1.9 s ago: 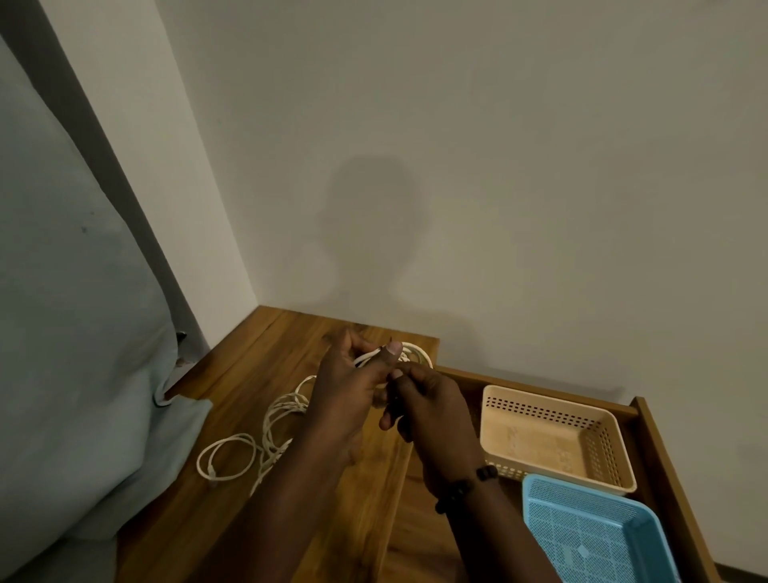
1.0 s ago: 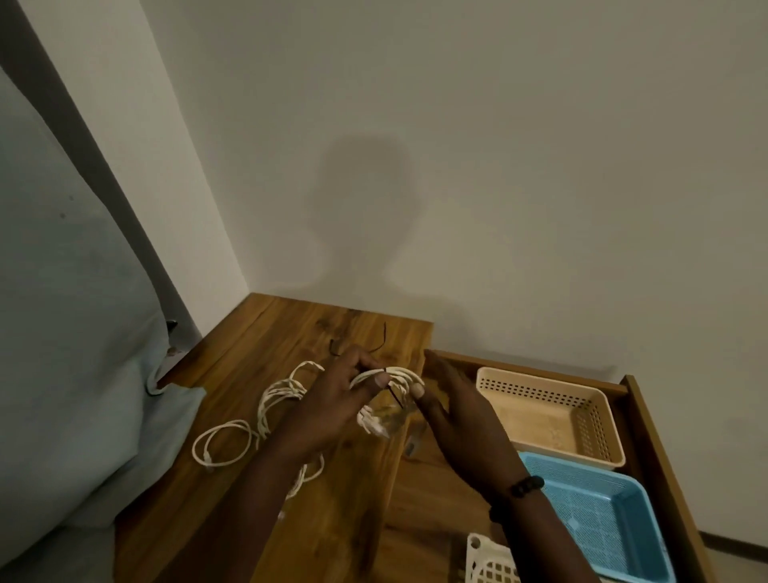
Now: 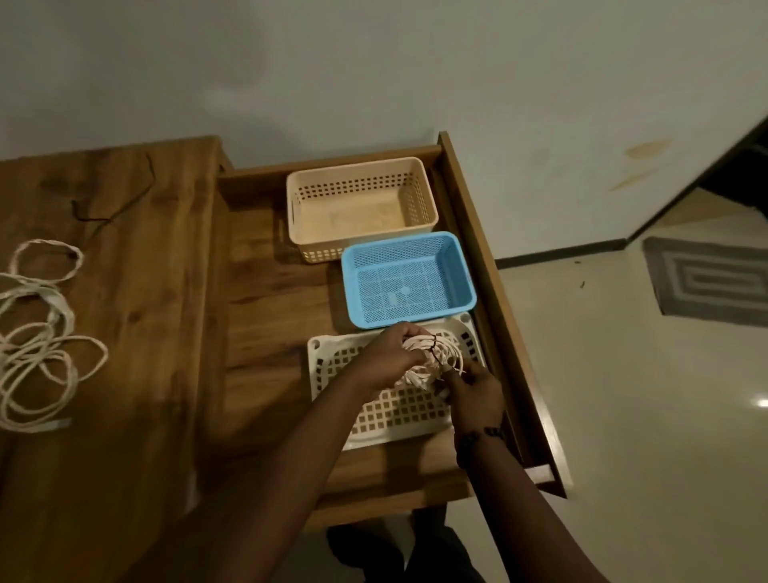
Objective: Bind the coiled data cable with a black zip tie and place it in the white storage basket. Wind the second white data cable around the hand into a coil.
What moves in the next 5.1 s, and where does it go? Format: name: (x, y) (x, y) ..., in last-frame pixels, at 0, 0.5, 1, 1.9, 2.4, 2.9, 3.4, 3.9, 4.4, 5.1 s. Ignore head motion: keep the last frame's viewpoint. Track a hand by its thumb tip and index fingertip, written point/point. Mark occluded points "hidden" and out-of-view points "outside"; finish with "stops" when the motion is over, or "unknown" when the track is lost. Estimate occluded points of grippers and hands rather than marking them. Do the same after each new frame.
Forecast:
coiled white cable with black tie: (432, 358) (452, 342) (452, 338) (427, 359) hidden hidden hidden hidden hidden hidden
white data cable: (38, 377) (38, 377) (38, 377) (38, 377) (38, 377) (64, 359) outside outside outside (24, 149)
left hand: (429, 357)/(429, 339) (434, 335)/(421, 331) (423, 326)/(412, 345) (255, 334)/(255, 334) unknown
right hand: (443, 367)/(439, 368) (460, 361)/(458, 359) (458, 353)/(448, 372) (285, 348)/(290, 360) (91, 369)/(105, 380) outside/(11, 361) outside outside outside outside

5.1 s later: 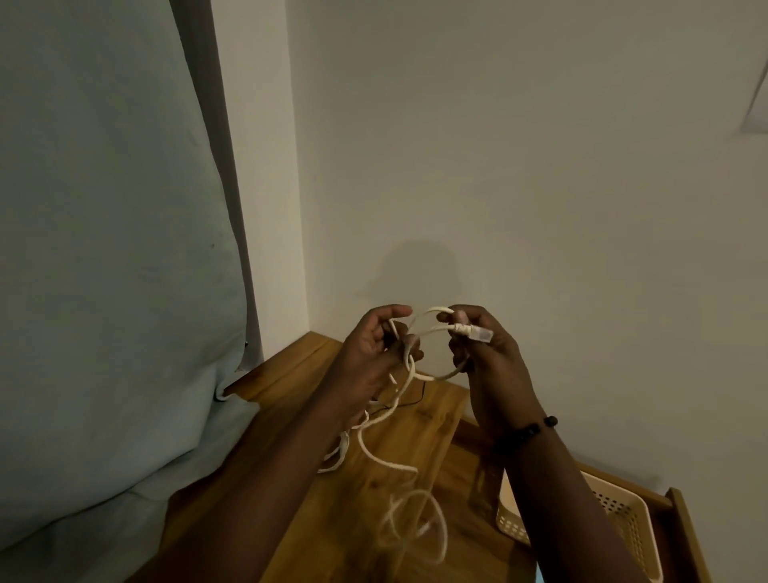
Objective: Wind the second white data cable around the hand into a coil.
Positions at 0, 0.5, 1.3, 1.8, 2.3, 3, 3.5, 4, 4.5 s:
white data cable: (410, 373) (370, 354) (466, 357) (473, 314) (481, 265) (509, 311) (518, 358) (406, 302) (439, 285)
left hand: (417, 345)/(411, 313) (331, 291)/(312, 277) (499, 383)/(476, 340) unknown
right hand: (458, 316)/(437, 322) (432, 413)/(431, 439) (491, 283)/(473, 282) unknown

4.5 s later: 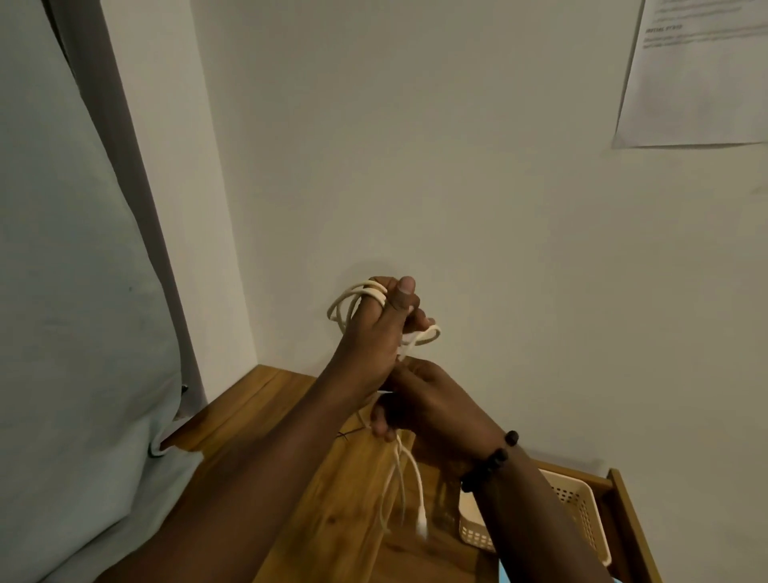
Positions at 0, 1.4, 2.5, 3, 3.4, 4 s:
white data cable: (366, 309) (355, 355) (329, 360) (435, 435) (352, 370) (385, 390)
left hand: (409, 275)/(419, 306) (415, 351)/(390, 375) (386, 361)/(358, 376) (455, 351)/(492, 354) (390, 354)/(402, 365) (395, 336)/(444, 399)
right hand: (382, 365)/(358, 383) (415, 481)/(416, 472) (473, 409)/(468, 425) (418, 427)/(416, 429) (437, 407)/(434, 404) (407, 389)/(413, 391)

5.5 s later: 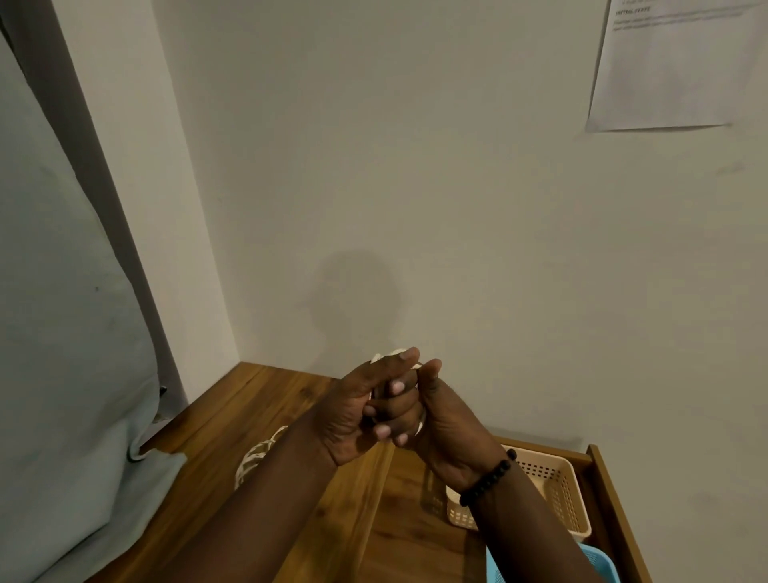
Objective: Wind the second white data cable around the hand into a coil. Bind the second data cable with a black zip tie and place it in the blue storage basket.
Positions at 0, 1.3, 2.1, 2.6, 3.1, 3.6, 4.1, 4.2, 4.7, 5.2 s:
white data cable: (394, 373) (400, 382) (362, 439) (351, 510) (334, 466) (310, 440) (308, 435) (304, 434) (283, 419) (286, 405)
black zip tie: (348, 417) (348, 417) (348, 417) (348, 417) (348, 417) (359, 410) (367, 409) (346, 420) (320, 403) (304, 427)
left hand: (412, 349)/(398, 391) (391, 353)/(393, 344) (362, 397)/(379, 407) (352, 473)/(346, 483) (330, 436)/(334, 452) (303, 415)/(306, 425) (297, 411)/(300, 425) (293, 411)/(296, 422) (265, 397)/(268, 404) (264, 379)/(264, 380)
right hand: (429, 357)/(385, 388) (405, 350)/(391, 354) (375, 414)/(369, 414) (350, 493)/(353, 479) (345, 432)/(338, 435) (343, 436)/(337, 412) (349, 416)/(347, 416) (352, 416)/(350, 416) (331, 390)/(327, 392) (325, 431)/(330, 443)

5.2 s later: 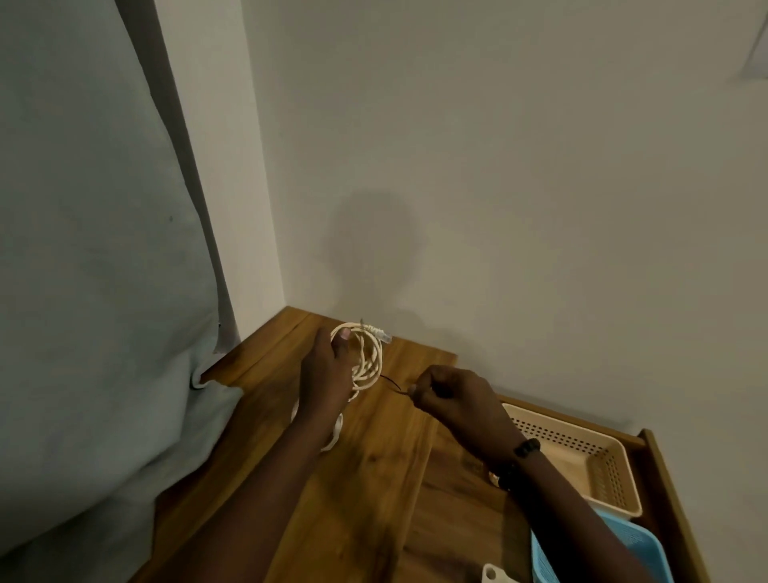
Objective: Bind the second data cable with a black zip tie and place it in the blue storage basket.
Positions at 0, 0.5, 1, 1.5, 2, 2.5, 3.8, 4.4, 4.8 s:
white data cable: (360, 356) (417, 362) (445, 359) (456, 358) (487, 353) (470, 357) (517, 384) (526, 381) (516, 380)
black zip tie: (391, 381) (433, 388) (473, 375) (472, 382) (476, 315) (488, 331) (562, 330) (555, 346) (579, 353)
left hand: (341, 328)/(337, 329) (406, 337)/(397, 334) (435, 334)/(427, 334) (445, 331)/(436, 333) (483, 334)/(458, 318) (458, 321)/(471, 314) (530, 340)/(533, 337) (547, 338)/(534, 333) (525, 330)/(521, 326)
right hand: (410, 387)/(415, 400) (448, 389)/(455, 408) (492, 379)/(497, 397) (499, 397)/(508, 415) (494, 342)/(486, 351) (524, 351)/(513, 344) (565, 323)/(560, 323) (549, 343)/(541, 336) (630, 314)/(610, 295)

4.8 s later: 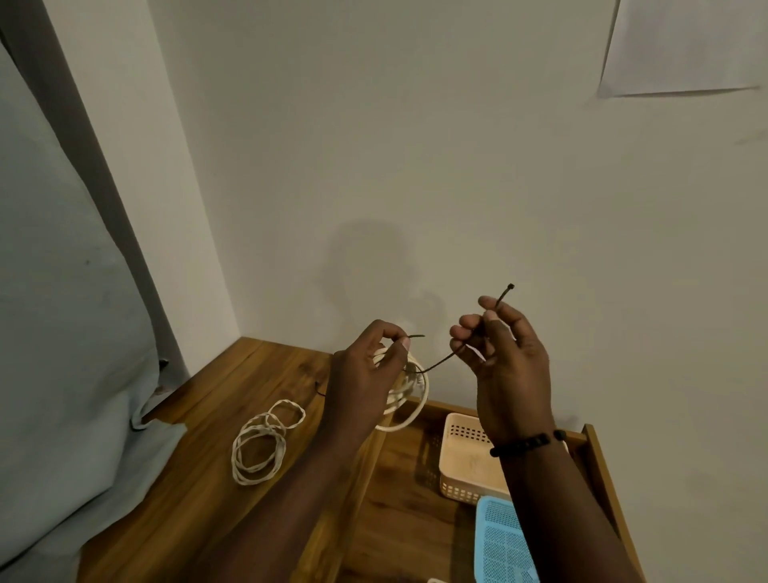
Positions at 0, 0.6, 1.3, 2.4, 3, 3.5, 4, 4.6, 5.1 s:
white data cable: (401, 388) (392, 379) (389, 379) (388, 380) (398, 405) (441, 412) (410, 375) (392, 360) (404, 361)
black zip tie: (449, 357) (416, 382) (411, 382) (408, 381) (417, 342) (454, 355) (410, 342) (388, 344) (403, 346)
left hand: (406, 340)/(404, 336) (391, 328)/(389, 326) (386, 328)/(382, 327) (392, 328)/(393, 327) (406, 352)/(416, 342) (466, 387)/(446, 373) (416, 343)/(406, 343) (393, 336)/(388, 333) (409, 348)/(403, 341)
right hand: (494, 316)/(480, 300) (434, 341)/(426, 336) (444, 339)/(439, 320) (410, 337)/(405, 324) (457, 265)/(449, 265) (473, 316)/(467, 300) (448, 378)/(440, 383) (397, 363)/(383, 355) (395, 371)/(381, 359)

